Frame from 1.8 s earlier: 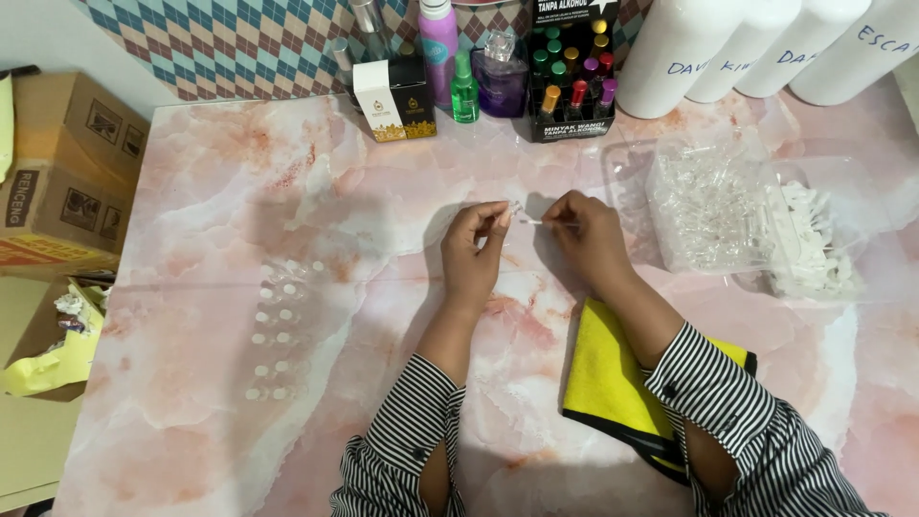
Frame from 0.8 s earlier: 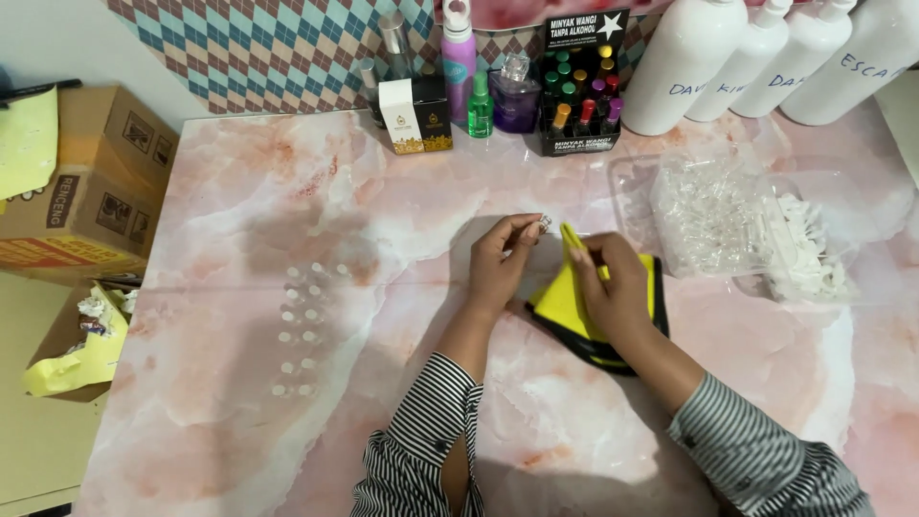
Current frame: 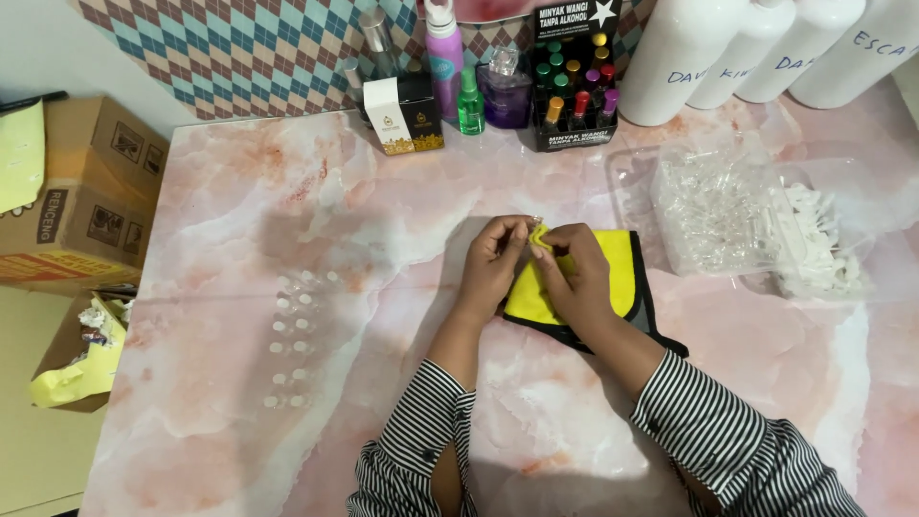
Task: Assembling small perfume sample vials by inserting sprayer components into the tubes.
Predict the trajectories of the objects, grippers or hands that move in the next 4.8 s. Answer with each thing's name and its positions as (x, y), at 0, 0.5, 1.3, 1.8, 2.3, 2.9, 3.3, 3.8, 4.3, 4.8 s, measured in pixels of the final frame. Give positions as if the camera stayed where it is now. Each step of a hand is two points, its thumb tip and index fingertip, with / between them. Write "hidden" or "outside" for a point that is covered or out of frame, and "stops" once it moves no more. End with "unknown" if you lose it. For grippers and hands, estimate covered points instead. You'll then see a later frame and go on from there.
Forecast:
left hand: (524, 222)/(534, 219) (544, 237)/(542, 229) (538, 235)/(536, 222) (539, 235)/(535, 218) (530, 227)/(535, 218) (527, 223)/(535, 217) (539, 230)/(537, 216) (531, 225)/(540, 215) stops
right hand: (539, 247)/(545, 242) (555, 234)/(552, 230) (554, 233)/(556, 229) (544, 244)/(546, 240) (534, 250)/(539, 245) (536, 249)/(541, 244) (549, 236)/(549, 231) stops

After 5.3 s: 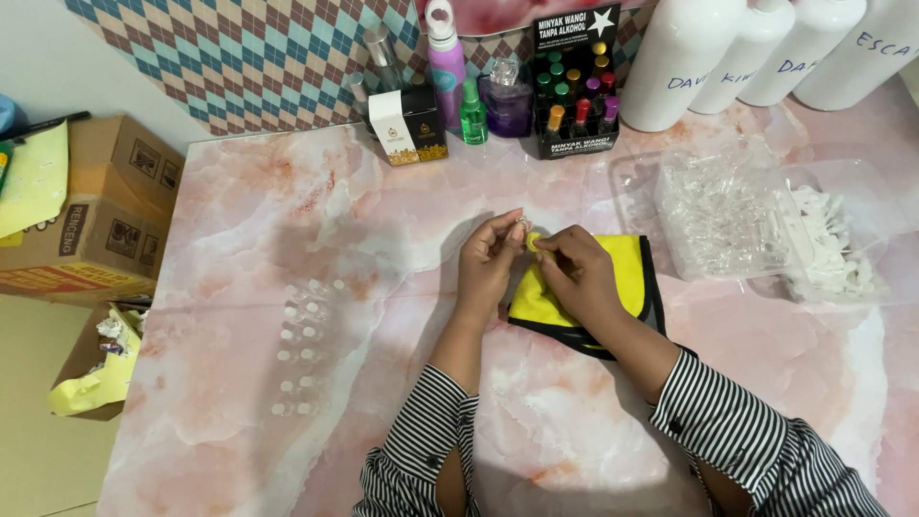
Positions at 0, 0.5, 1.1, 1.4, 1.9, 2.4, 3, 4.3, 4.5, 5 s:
left hand: (520, 228)/(519, 210) (542, 242)/(534, 214) (504, 221)/(517, 216) (531, 229)/(540, 221) (528, 227)/(535, 219) (527, 229)/(532, 220) (515, 224)/(520, 210) (542, 242)/(534, 218) (534, 234)/(528, 213) (531, 234)/(536, 218)

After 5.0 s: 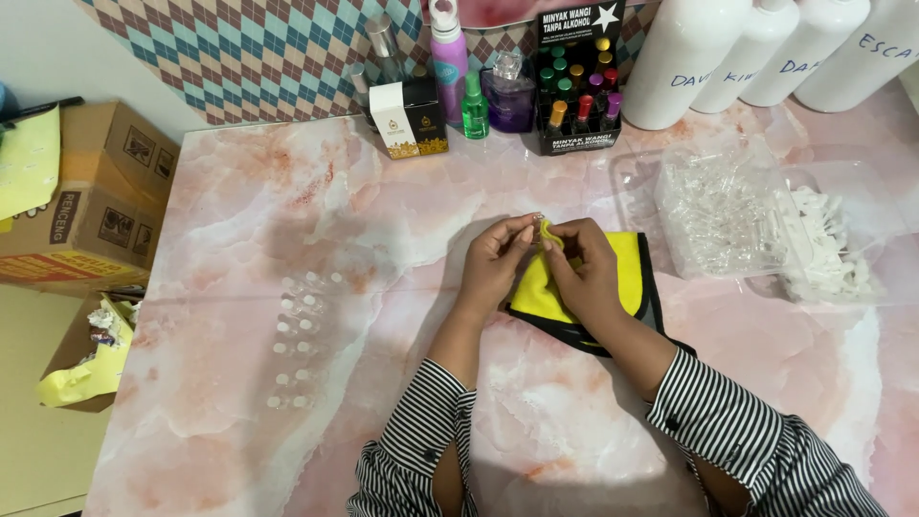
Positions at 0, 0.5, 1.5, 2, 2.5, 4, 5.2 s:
right hand: (550, 242)/(552, 232) (548, 244)/(547, 234) (546, 245)/(543, 236) (568, 234)/(566, 226) (554, 236)/(551, 227) (558, 239)/(554, 230) (524, 259)/(528, 254)

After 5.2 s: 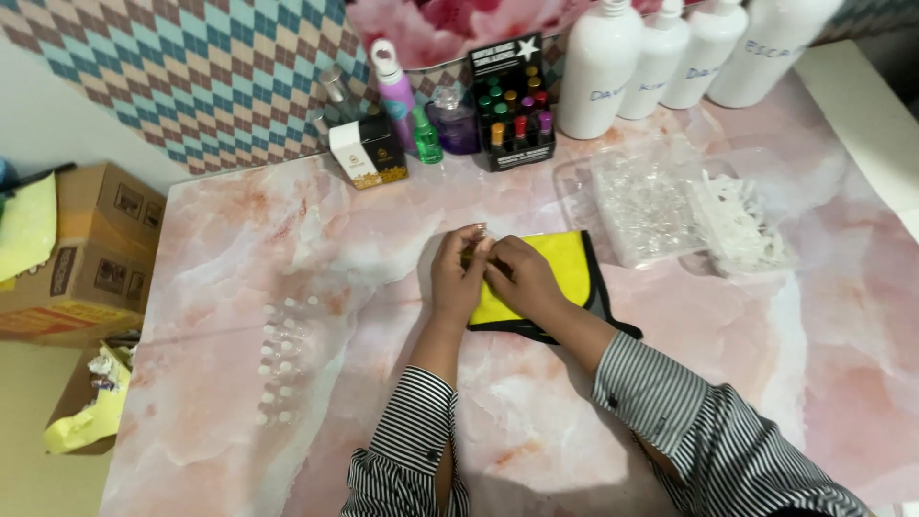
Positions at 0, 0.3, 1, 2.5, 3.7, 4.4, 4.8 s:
small clear sample vial: (478, 236) (490, 231) hidden (501, 252) (483, 254) stops
small white sprayer cap: hidden hidden hidden (514, 241) (493, 240) stops
left hand: (487, 242)/(482, 226) (495, 235)/(490, 222) (730, 236)/(730, 223) (507, 268)/(500, 255) (491, 255)/(490, 245) (496, 257)/(491, 249) (481, 251)/(485, 244)
right hand: (483, 266)/(487, 261) (499, 261)/(496, 252) (712, 245)/(711, 215) (514, 231)/(523, 231) (486, 275)/(489, 227) (486, 270)/(491, 235) (493, 267)/(488, 228)

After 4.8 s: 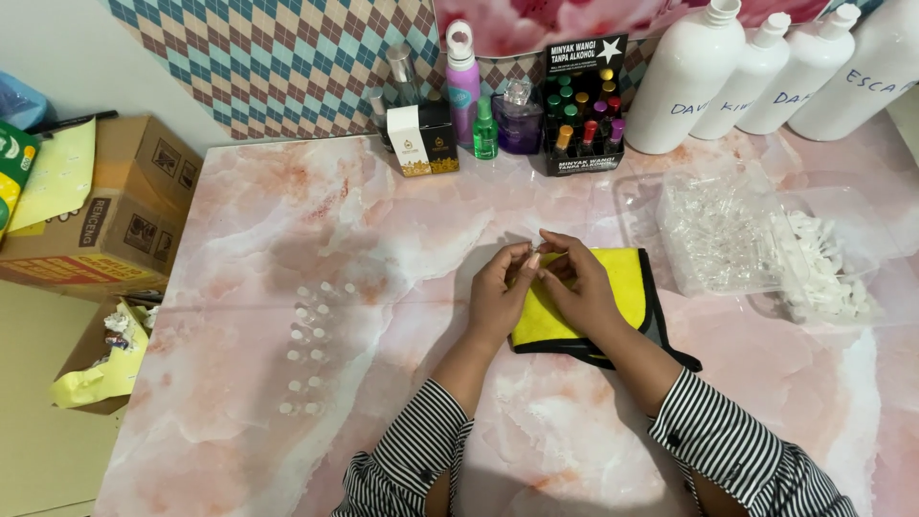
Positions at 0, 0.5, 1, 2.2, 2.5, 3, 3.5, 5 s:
small clear sample vial: (533, 256) (539, 255) (542, 259) (391, 308) (361, 306) (355, 307) (360, 291) (360, 291)
small white sprayer cap: (541, 247) (545, 246) (548, 253) (390, 300) (354, 301) (348, 303) (354, 284) (354, 284)
left hand: (534, 257)/(537, 249) (531, 255)/(539, 240) (537, 272)/(539, 244) (408, 347)/(376, 310) (361, 355)/(338, 322) (364, 340)/(342, 320) (367, 337)/(347, 321) (703, 262)/(718, 215)
right hand: (539, 274)/(540, 233) (546, 264)/(543, 235) (546, 261)/(552, 244) (395, 312)/(391, 292) (359, 316)/(356, 296) (354, 315)/(353, 290) (376, 318)/(380, 292) (696, 239)/(696, 214)

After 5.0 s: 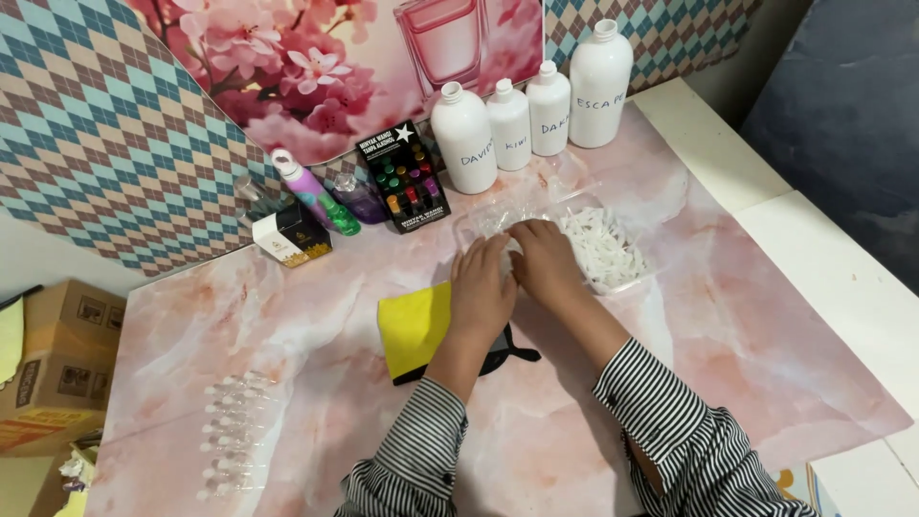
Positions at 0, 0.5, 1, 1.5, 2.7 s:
left hand: (508, 275)/(505, 236) (507, 267)/(508, 243) (506, 259)/(514, 242) (509, 259)/(512, 235) (397, 293)/(387, 284)
right hand: (515, 255)/(510, 236) (525, 254)/(518, 245) (521, 249)/(520, 245) (515, 243)/(507, 226) (441, 294)/(430, 284)

